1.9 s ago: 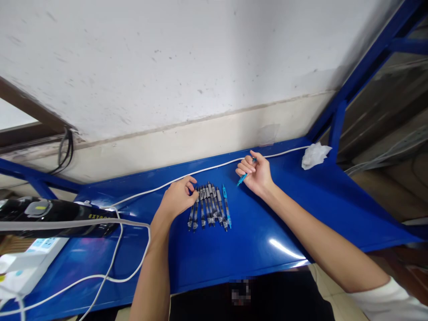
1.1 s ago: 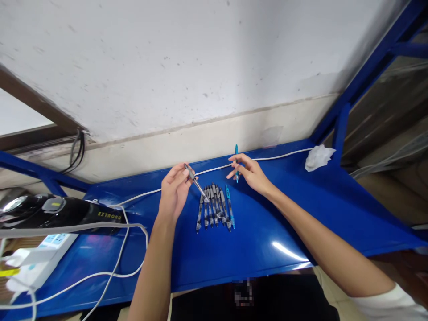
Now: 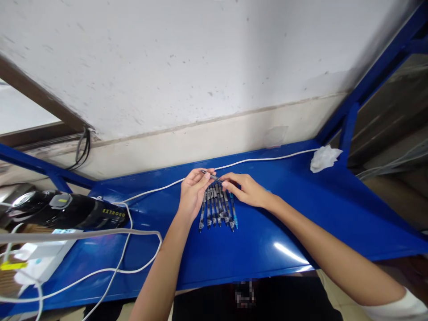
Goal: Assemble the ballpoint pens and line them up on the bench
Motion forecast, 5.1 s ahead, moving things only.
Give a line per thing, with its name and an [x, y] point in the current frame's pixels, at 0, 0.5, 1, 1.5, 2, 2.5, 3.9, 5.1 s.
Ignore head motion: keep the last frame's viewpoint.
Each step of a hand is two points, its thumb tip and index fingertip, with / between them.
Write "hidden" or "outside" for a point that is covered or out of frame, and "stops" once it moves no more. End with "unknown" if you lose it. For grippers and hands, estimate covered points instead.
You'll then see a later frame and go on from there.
grey and black ballpoint pen: [214, 177] [215, 179] [216, 174] [218, 176] [217, 177] [217, 179] [203, 171] [206, 172]
left hand: [211, 174]/[207, 173] [213, 175]/[208, 171] [217, 177]/[212, 171] [219, 180]/[215, 172] [219, 179]/[214, 173] [217, 175]/[215, 179] [197, 168]/[198, 172] [204, 170]/[201, 171]
right hand: [224, 185]/[219, 186] [224, 185]/[219, 191] [227, 180]/[223, 178] [227, 181]/[228, 180] [227, 181]/[227, 180] [226, 183]/[225, 182] [228, 179]/[225, 178] [227, 181]/[228, 177]

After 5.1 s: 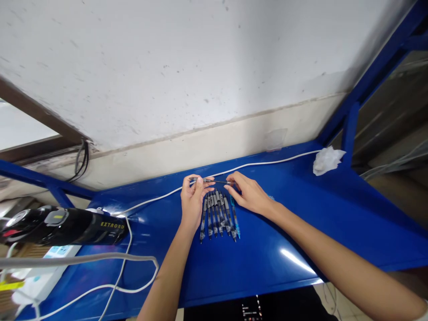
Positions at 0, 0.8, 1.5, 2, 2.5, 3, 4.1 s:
grey and black ballpoint pen: [205, 180] [216, 185] [219, 186] [219, 186] [218, 186] [217, 184] [214, 188]
left hand: [203, 178]/[200, 178] [215, 182]/[215, 181] [219, 187]/[219, 182] [221, 188]/[220, 183] [220, 188]/[219, 182] [219, 187]/[218, 182] [222, 190]/[217, 185]
right hand: [227, 188]/[227, 184] [225, 190]/[222, 188] [226, 188]/[224, 189] [225, 190]/[224, 190] [225, 189]/[225, 189] [226, 189]/[225, 191] [224, 189]/[229, 201]

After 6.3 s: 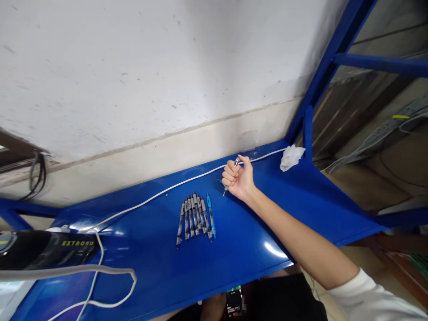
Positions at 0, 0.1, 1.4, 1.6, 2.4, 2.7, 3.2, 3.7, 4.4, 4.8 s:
grey and black ballpoint pen: [231, 176] [231, 176] [225, 174] [243, 184] [242, 193] [239, 194] [244, 196] stops
grey and black ballpoint pen: [181, 224] [181, 224] [181, 224] [181, 224] [173, 229] [163, 228] [150, 236] [163, 260] [190, 187] [189, 184]
right hand: [237, 154]/[239, 171] [238, 154]/[239, 170] [232, 179]/[223, 175] [255, 195]/[242, 186] [244, 210]/[243, 202] [240, 204]/[244, 204] [247, 261]/[241, 261] [221, 287]/[232, 268] [226, 286]/[232, 268] [225, 286]/[234, 269]

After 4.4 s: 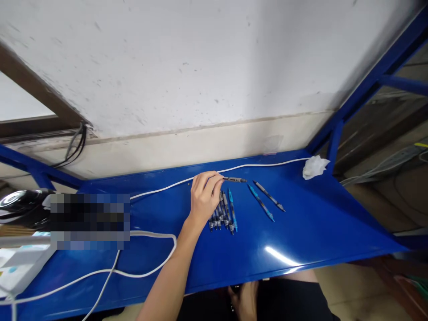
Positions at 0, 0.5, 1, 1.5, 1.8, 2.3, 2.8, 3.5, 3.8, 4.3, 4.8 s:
grey and black ballpoint pen: [229, 179] [229, 176] [217, 176] [214, 175] [214, 175] [217, 178] [218, 178] stops
left hand: [221, 183]/[224, 179] [224, 183]/[225, 179] [219, 176]/[218, 170] [213, 173]/[217, 175] [212, 174]/[218, 175] [216, 176]/[222, 176] [218, 176]/[222, 175] [217, 175]/[221, 174] [218, 176]/[222, 175] [215, 173]/[219, 167] [214, 174]/[217, 174]
right hand: [231, 283]/[238, 267] [229, 283]/[238, 268] [239, 285]/[238, 272] [242, 282]/[236, 270] [239, 277]/[238, 269] [244, 279]/[239, 267] [241, 276]/[236, 269] [249, 266]/[239, 273] [227, 179]/[226, 188] [225, 185]/[225, 189] [224, 185]/[223, 191]

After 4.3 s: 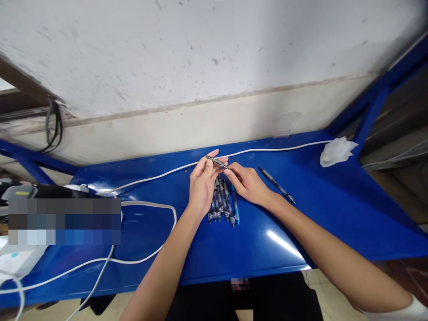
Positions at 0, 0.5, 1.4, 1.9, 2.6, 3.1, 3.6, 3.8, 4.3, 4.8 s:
grey and black ballpoint pen: [221, 165] [221, 166] [220, 166] [221, 163] [222, 165] [223, 165] [222, 165] [222, 165] [210, 163] [211, 163]
left hand: [214, 159]/[219, 152] [213, 160]/[216, 159] [213, 160]/[214, 160] [216, 161]/[213, 155] [219, 162]/[217, 162] [223, 163]/[219, 163] [223, 164]/[221, 161] [221, 162]/[219, 164] [199, 154]/[203, 163] [204, 155]/[204, 160]
right hand: [226, 172]/[226, 177] [225, 173]/[224, 179] [226, 174]/[226, 178] [229, 171]/[228, 173] [229, 172]/[229, 168] [229, 172]/[227, 169] [229, 170]/[229, 171] [228, 172]/[229, 173] [230, 172]/[227, 170] [230, 171]/[226, 168]

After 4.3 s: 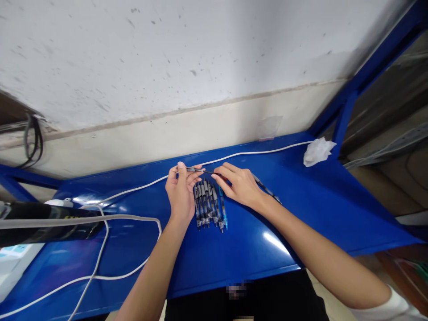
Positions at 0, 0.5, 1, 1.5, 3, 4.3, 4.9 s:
grey and black ballpoint pen: [195, 169] [196, 169] [196, 171] [207, 173] stops
left hand: [183, 161]/[188, 169] [188, 162]/[190, 167] [187, 163]/[187, 167] [205, 168]/[204, 169] [208, 171]/[209, 167] stops

